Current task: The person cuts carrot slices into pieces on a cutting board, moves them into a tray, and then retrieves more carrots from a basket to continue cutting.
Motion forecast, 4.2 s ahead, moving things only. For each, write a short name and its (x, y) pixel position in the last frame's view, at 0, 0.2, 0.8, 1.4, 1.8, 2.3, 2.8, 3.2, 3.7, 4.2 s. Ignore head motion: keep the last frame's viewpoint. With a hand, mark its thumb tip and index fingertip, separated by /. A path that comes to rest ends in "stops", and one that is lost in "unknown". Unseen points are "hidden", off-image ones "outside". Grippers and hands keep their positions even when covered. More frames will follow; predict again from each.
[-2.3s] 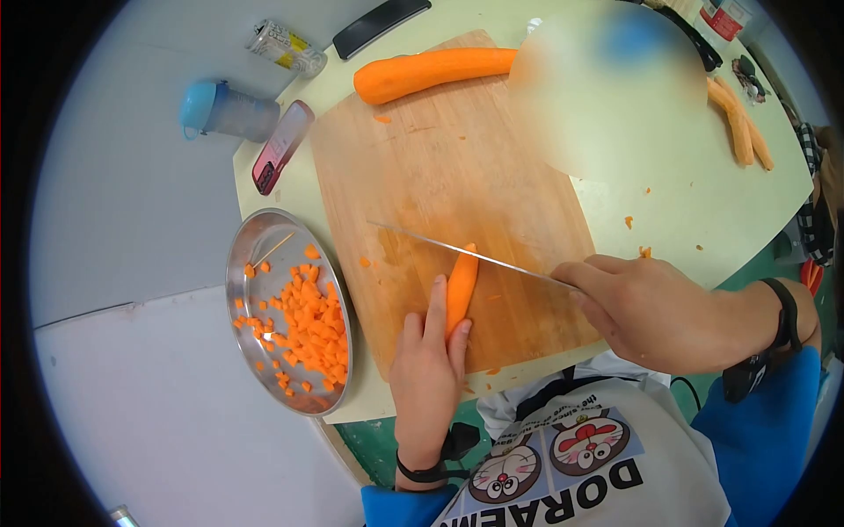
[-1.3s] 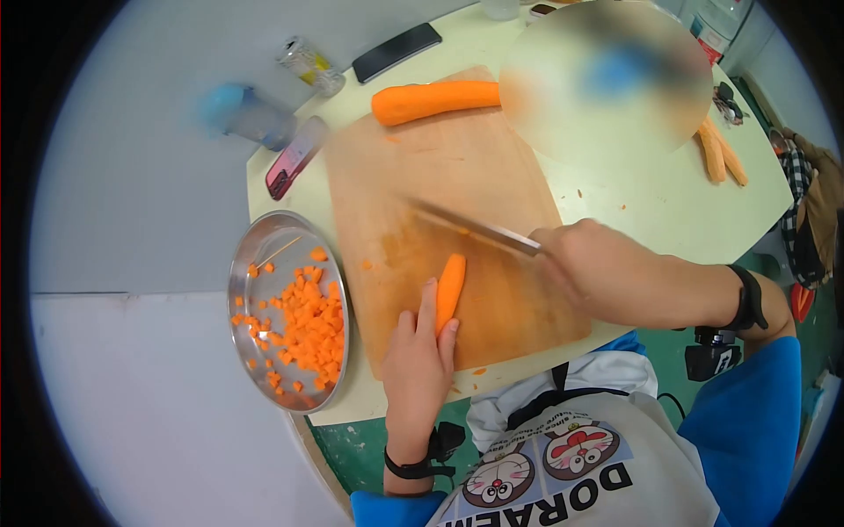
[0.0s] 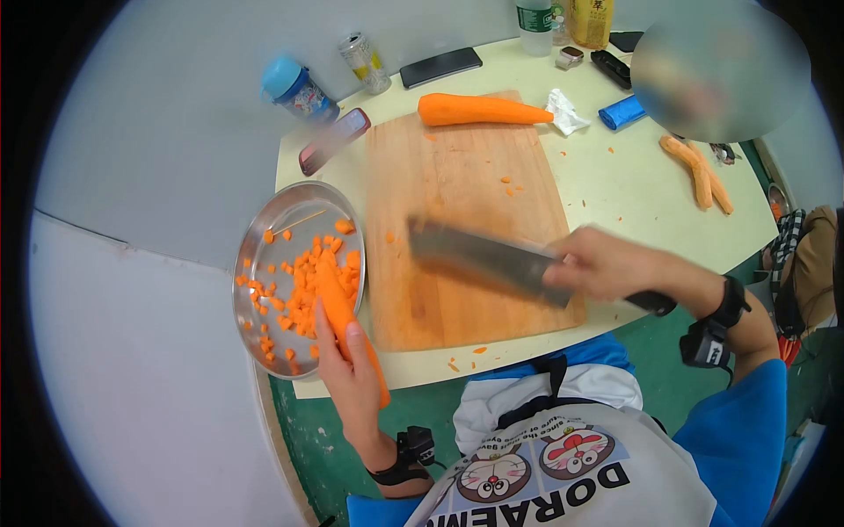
cleaver with black handle: (514, 267) (483, 305) (567, 176) (461, 273) (560, 188) (493, 322) (595, 186) (576, 205) (542, 218) (544, 224)
shorter peeled carrot: (346, 323) (345, 328) (349, 336) (340, 355) (340, 349) (358, 344) (430, 290) (472, 268) (483, 265) (479, 269)
left hand: (348, 327)/(321, 303) (349, 332)/(319, 304) (353, 341)/(324, 313) (344, 356)/(317, 331) (345, 354)/(317, 329) (365, 347)/(335, 320) (438, 304)/(412, 278) (483, 286)/(457, 257) (489, 288)/(464, 262) (486, 291)/(465, 255)
right hand: (552, 270)/(553, 273) (504, 309)/(511, 314) (579, 188)/(575, 195) (472, 276)/(481, 284) (574, 198)/(573, 208) (519, 323)/(524, 331) (617, 201)/(608, 211) (609, 219)/(618, 234) (580, 226)/(587, 225) (576, 230)/(584, 232)

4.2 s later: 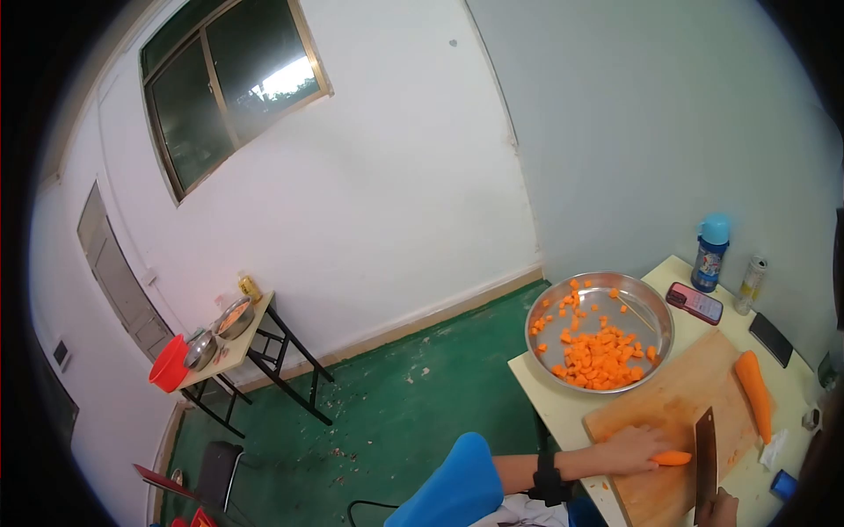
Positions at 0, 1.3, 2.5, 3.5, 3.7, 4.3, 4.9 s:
cleaver with black handle: (705, 480) (706, 470) (696, 477) (682, 481) (682, 480) (681, 479) (686, 473)
shorter peeled carrot: (665, 458) (661, 456) (658, 462) (639, 463) (637, 463) (648, 462) (654, 461)
left hand: (652, 470)/(670, 445) (641, 469)/(651, 448) (643, 474)/(665, 447) (635, 474)/(648, 450) (632, 472)/(641, 454) (636, 473)/(660, 447) (642, 472)/(662, 447)
right hand: (707, 499)/(705, 507) (706, 500)/(704, 507) (683, 524)/(687, 518) outside/(693, 508) outside/(693, 507) outside/(690, 521) (681, 524)/(686, 517)

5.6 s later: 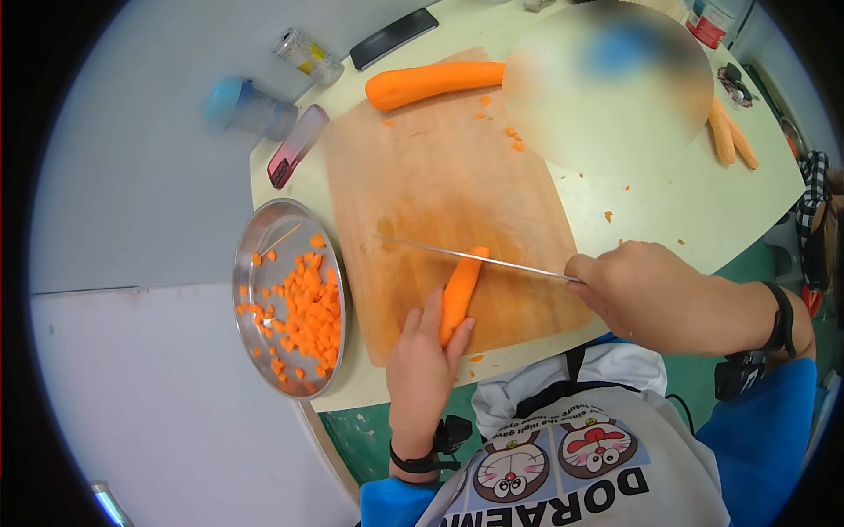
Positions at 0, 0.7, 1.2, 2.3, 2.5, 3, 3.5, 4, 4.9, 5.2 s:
cleaver with black handle: (512, 266) (484, 271) (477, 272) (459, 282) (455, 289) (448, 281) (445, 288) (441, 278) (458, 218) (453, 231)
shorter peeled carrot: (456, 300) (453, 319) (453, 324) (453, 326) (450, 337) (451, 334) (452, 336) (452, 338) (460, 297) (453, 301)
left hand: (469, 321)/(438, 288) (470, 321)/(443, 296) (470, 322)/(448, 300) (465, 327)/(440, 295) (464, 334)/(447, 310) (463, 331)/(447, 308) (466, 341)/(449, 323) (463, 335)/(446, 318) (469, 318)/(436, 275) (465, 323)/(428, 288)
right hand: (608, 302)/(602, 290) (581, 308)/(558, 284) (571, 305)/(560, 283) (552, 314)/(532, 292) (549, 321)/(532, 293) (537, 316)/(519, 281) (525, 314)/(520, 289) (518, 299)/(518, 287) (539, 237)/(537, 223) (534, 255)/(534, 244)

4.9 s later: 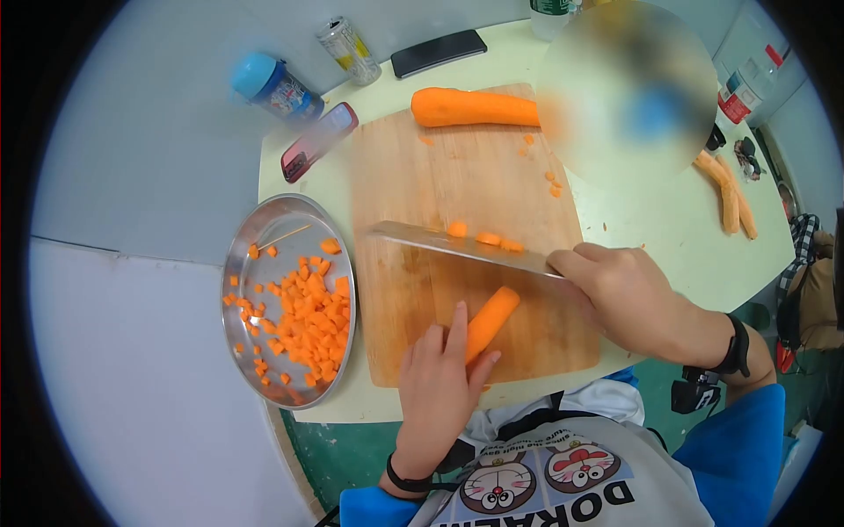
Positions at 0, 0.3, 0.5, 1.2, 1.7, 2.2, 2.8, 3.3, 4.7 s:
cleaver with black handle: (501, 256) (496, 267) (506, 262) (517, 268) (496, 290) (476, 293) (470, 298) (471, 287) (504, 287)
shorter peeled carrot: (483, 329) (475, 332) (474, 334) (486, 338) (484, 332) (476, 351) (472, 364) (478, 352) (483, 322)
left hand: (488, 351)/(463, 305) (483, 355)/(451, 316) (480, 355)/(448, 316) (485, 363)/(464, 328) (491, 349)/(470, 308) (489, 352)/(472, 322) (486, 363)/(470, 336) (487, 355)/(474, 325) (491, 345)/(462, 308)
right hand: (574, 285)/(576, 273) (568, 302)/(571, 292) (577, 290)/(571, 275) (567, 301)/(577, 300) (575, 341)/(571, 319) (561, 337)/(546, 300) (553, 338)/(544, 300) (550, 327)/(545, 305) (558, 314)/(573, 309)

